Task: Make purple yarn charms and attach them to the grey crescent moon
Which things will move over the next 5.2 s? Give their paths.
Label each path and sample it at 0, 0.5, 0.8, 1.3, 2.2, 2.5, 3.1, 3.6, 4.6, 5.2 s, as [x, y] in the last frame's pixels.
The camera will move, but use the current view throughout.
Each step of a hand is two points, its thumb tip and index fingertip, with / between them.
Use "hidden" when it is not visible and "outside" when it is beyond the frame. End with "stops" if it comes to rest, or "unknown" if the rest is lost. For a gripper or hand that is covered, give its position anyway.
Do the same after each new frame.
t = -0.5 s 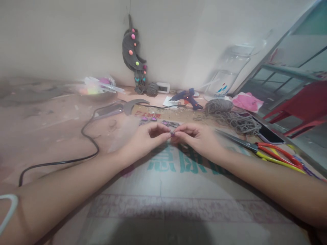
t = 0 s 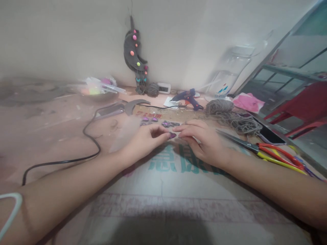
purple bead charm: [172, 135] [168, 130] hidden hidden [172, 130] [171, 131] [172, 136] [172, 137] [169, 132] [166, 127]
short grey yarn strand: [178, 135] [193, 118] [188, 125] [185, 121] [178, 133] [178, 135] [177, 137] [177, 136] [181, 130] [179, 137]
left hand: [173, 135]/[170, 139] [168, 126]/[164, 131] [170, 140]/[174, 142] [170, 137]/[172, 137] [175, 132]/[170, 137] [175, 135]/[169, 140] [177, 138]/[173, 138] [176, 139]/[171, 141] [171, 132]/[169, 135] [168, 125]/[168, 134]
right hand: [184, 136]/[178, 138] [198, 118]/[194, 121] [190, 121]/[191, 128] [189, 118]/[191, 123] [175, 132]/[178, 134] [175, 132]/[178, 135] [174, 134]/[177, 136] [174, 135]/[176, 137] [183, 128]/[180, 134] [187, 137]/[172, 129]

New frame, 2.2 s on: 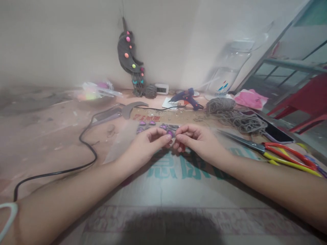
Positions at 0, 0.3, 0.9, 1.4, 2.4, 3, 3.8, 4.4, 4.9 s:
purple bead charm: [170, 134] [168, 135] [171, 140] [170, 141] [167, 135] [164, 131] [168, 142] [162, 131] [157, 126]
short grey yarn strand: [175, 137] [175, 139] [175, 142] [175, 141] [179, 134] [176, 141] [184, 146] stops
left hand: [173, 136]/[168, 141] [173, 139]/[167, 144] [175, 142]/[171, 142] [174, 143]/[169, 145] [169, 135]/[167, 139] [165, 129]/[166, 138] [171, 135]/[168, 146] [162, 129]/[163, 139] [155, 123]/[159, 131]
right hand: [173, 136]/[176, 138] [173, 136]/[176, 139] [172, 139]/[176, 140] [172, 139]/[174, 141] [181, 131]/[179, 137] [186, 141]/[170, 133] [209, 115]/[197, 108] [189, 137]/[184, 140] [220, 102]/[223, 111]

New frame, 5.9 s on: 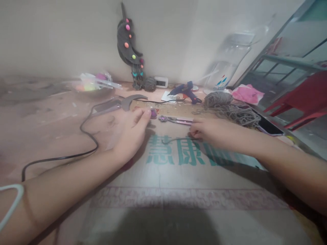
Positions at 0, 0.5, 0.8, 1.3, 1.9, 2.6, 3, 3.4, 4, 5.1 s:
purple bead charm: [153, 114] [157, 116] [163, 122] [165, 123] [167, 124] [164, 121] [164, 121] [164, 121] [165, 122] [161, 120]
blue hot glue gun: [185, 91] [185, 91] [185, 91] [184, 90] [196, 71] [204, 120] [203, 121] [202, 122] stops
left hand: [149, 110]/[155, 117] [157, 113]/[158, 121] [163, 120]/[165, 122] [165, 123]/[165, 125] [167, 124]/[166, 127] [164, 122]/[163, 126] [163, 122]/[163, 125] [163, 122]/[163, 125] [163, 122]/[163, 125] [161, 120]/[161, 123]
right hand: [194, 134]/[194, 139] [217, 116]/[218, 114] [209, 98]/[206, 90] [184, 99]/[187, 96] [186, 83]/[184, 85] [193, 128]/[194, 133] [191, 129]/[195, 133] [191, 129]/[194, 131] stops

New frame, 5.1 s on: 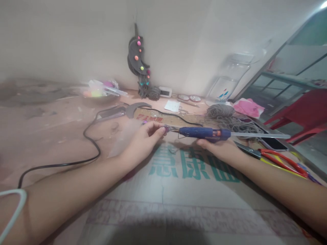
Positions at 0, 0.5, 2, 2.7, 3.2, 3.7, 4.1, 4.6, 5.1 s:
purple bead charm: [166, 129] [166, 129] [166, 129] [171, 135] [169, 132] [179, 150] stops
short grey yarn strand: [182, 150] [182, 150] [173, 149] [179, 140] [183, 135] [178, 140] [178, 143] [179, 141] [177, 143]
blue hot glue gun: [205, 134] [215, 88] [188, 100] stops
left hand: [166, 129]/[165, 133] [169, 128]/[165, 133] [166, 128]/[166, 133] [172, 135]/[171, 137] [171, 132]/[168, 134] [178, 149]/[177, 152] [178, 149]/[178, 152] [180, 150]/[178, 154] [180, 151]/[179, 154]
right hand: [195, 139]/[196, 141] [207, 94]/[202, 101] [173, 157]/[174, 150] [185, 138]/[178, 138] [184, 135]/[182, 136] [182, 138]/[177, 139] [180, 141]/[175, 141] [184, 138]/[178, 139] [180, 141]/[175, 142]

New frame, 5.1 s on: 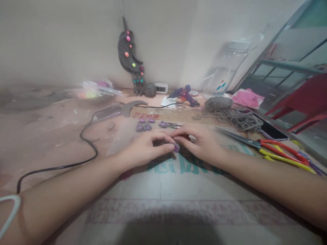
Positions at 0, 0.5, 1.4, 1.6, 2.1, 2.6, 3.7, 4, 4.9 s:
purple bead charm: [176, 148] [175, 148] [175, 146] [172, 139] [175, 150] [171, 140] stops
short grey yarn strand: [174, 140] [180, 136] [176, 140] [176, 136] [177, 140] [177, 133] [175, 139] [175, 140] [174, 144]
left hand: [176, 147]/[175, 151] [176, 146]/[175, 151] [176, 145]/[174, 148] [172, 138]/[169, 142] [173, 145]/[174, 154] [169, 137]/[168, 144] stops
right hand: [176, 137]/[171, 139] [186, 118]/[183, 122] [177, 136]/[173, 137] [178, 133]/[175, 135] [184, 130]/[174, 130] [182, 131]/[178, 133] [177, 137]/[175, 139] [177, 137]/[176, 141] [176, 140]/[172, 134]

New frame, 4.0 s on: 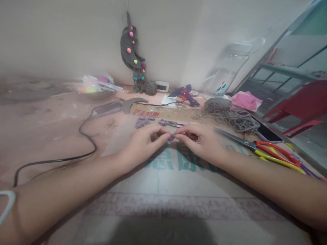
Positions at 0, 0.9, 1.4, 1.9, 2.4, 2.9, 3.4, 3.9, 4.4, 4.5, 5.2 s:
purple bead charm: [171, 137] [170, 136] [169, 136] [168, 135] [171, 141] [170, 140] [169, 137] [171, 140] [168, 132] [169, 134] [169, 129]
left hand: [170, 136]/[170, 140] [169, 137]/[169, 140] [169, 136]/[167, 140] [170, 135]/[166, 138] [171, 141]/[170, 144] [170, 139]/[168, 143] [169, 136]/[167, 140] [171, 141]/[170, 144] [170, 133]/[168, 136] [170, 133]/[168, 136] [169, 129]/[166, 134]
right hand: [176, 135]/[175, 138] [175, 137]/[171, 132] [185, 124]/[180, 127] [185, 125]/[179, 122] [184, 127]/[182, 130] [189, 123]/[194, 139] [179, 134]/[175, 127] [175, 136]/[174, 140] [177, 134]/[180, 140] [172, 138]/[173, 141] [176, 130]/[180, 138]

